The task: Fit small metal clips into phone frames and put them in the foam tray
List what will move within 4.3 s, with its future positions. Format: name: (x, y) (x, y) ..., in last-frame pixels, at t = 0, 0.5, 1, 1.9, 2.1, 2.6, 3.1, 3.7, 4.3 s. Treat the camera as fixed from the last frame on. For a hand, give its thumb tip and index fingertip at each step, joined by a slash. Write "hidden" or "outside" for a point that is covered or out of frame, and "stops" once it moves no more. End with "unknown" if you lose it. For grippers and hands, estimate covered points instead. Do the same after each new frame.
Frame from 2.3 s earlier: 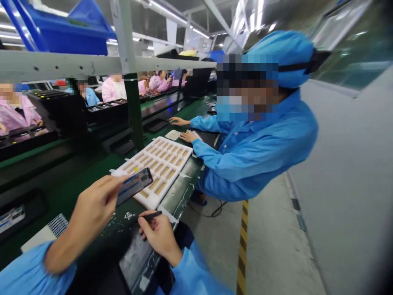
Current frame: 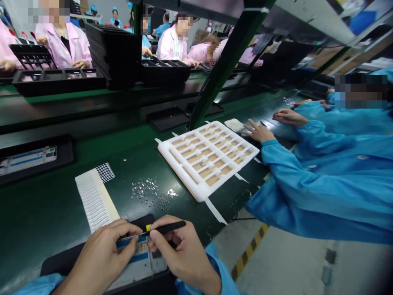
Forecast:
black tweezers: (165, 228) (169, 234) (167, 242) (190, 221) (191, 224) (207, 234) (177, 259) (159, 246) (151, 251)
phone frame with blue strips: (136, 262) (138, 260) (139, 259) (148, 261) (148, 261) (148, 261) (148, 261) (136, 263) (138, 259)
thin white strip: hidden hidden hidden hidden hidden (112, 189) (156, 258) hidden hidden
left hand: (139, 234)/(144, 235) (139, 234)/(142, 235) (137, 234)/(144, 233) (108, 179)/(105, 181) (105, 178)/(101, 182) (114, 196)/(110, 196) (143, 239)/(141, 245) (126, 260)/(133, 245) (130, 264)/(139, 241)
right hand: (148, 231)/(148, 232) (154, 235)/(150, 235) (154, 241)/(146, 237) (178, 219)/(172, 219) (181, 221)/(174, 220) (199, 228)/(183, 235) (157, 245)/(151, 248) (160, 231)/(153, 235) (155, 234)/(150, 235)

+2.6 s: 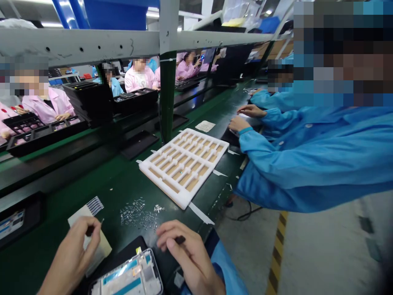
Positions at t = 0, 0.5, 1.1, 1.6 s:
black tweezers: (177, 241) (159, 275) (149, 268) (143, 275)
phone frame with blue strips: (126, 280) (126, 280) (122, 288) (126, 285)
thin white strip: (100, 223) (140, 279) hidden hidden
left hand: (101, 229)/(100, 229) (124, 262)/(128, 270) (115, 289)/(125, 273) (122, 293)/(131, 268)
right hand: (168, 238)/(158, 248) (140, 265)/(135, 270) (146, 251)/(144, 258) (145, 256)/(142, 259)

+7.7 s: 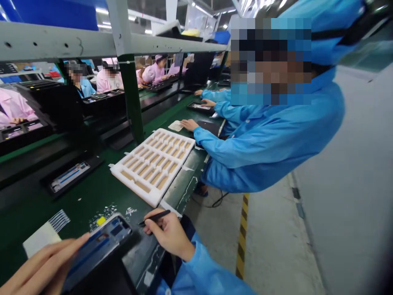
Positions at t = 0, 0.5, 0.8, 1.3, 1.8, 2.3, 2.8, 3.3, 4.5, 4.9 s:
black tweezers: (156, 216) (144, 237) (118, 264) (118, 262) (117, 262) (117, 263) (114, 275) (113, 280) (120, 290) outside
right hand: (144, 220)/(143, 220) (126, 248)/(128, 249) (102, 281)/(100, 283) (103, 277)/(101, 276) (102, 276)/(100, 278) (101, 276)/(100, 279) (102, 284)/(93, 285) (102, 287)/(91, 290) (117, 284)/(100, 282) outside

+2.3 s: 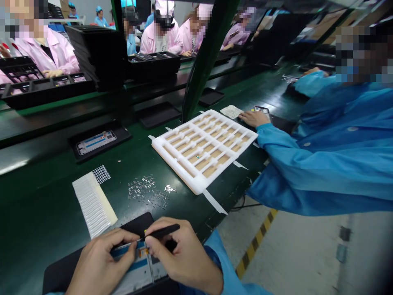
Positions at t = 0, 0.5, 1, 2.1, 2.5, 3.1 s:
black tweezers: (161, 232) (161, 243) (159, 247) (173, 263) (164, 287) (158, 251)
phone frame with blue strips: (135, 265) (135, 266) (131, 268) (143, 264) (139, 263) (133, 267)
left hand: (136, 242)/(141, 240) (138, 241)/(143, 236) (126, 248)/(129, 236) (129, 258)/(132, 251) (134, 271)/(140, 265) (118, 263)/(128, 248)
right hand: (146, 239)/(143, 240) (148, 246)/(140, 243) (147, 248)/(137, 247) (167, 254)/(152, 247) (158, 263)/(149, 276) (171, 247)/(150, 242)

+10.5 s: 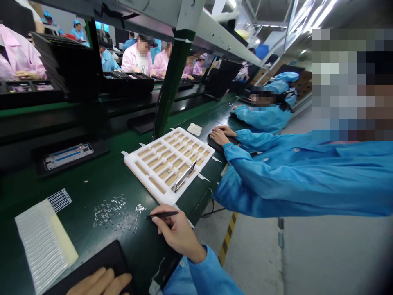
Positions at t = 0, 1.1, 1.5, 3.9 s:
black tweezers: (163, 214) (160, 217) (166, 214) (168, 236)
phone frame with blue strips: (185, 176) (185, 176) (185, 176) outside
right hand: (152, 218)/(150, 215) (147, 216)/(144, 215) (149, 212)/(146, 210) (149, 239)/(147, 238)

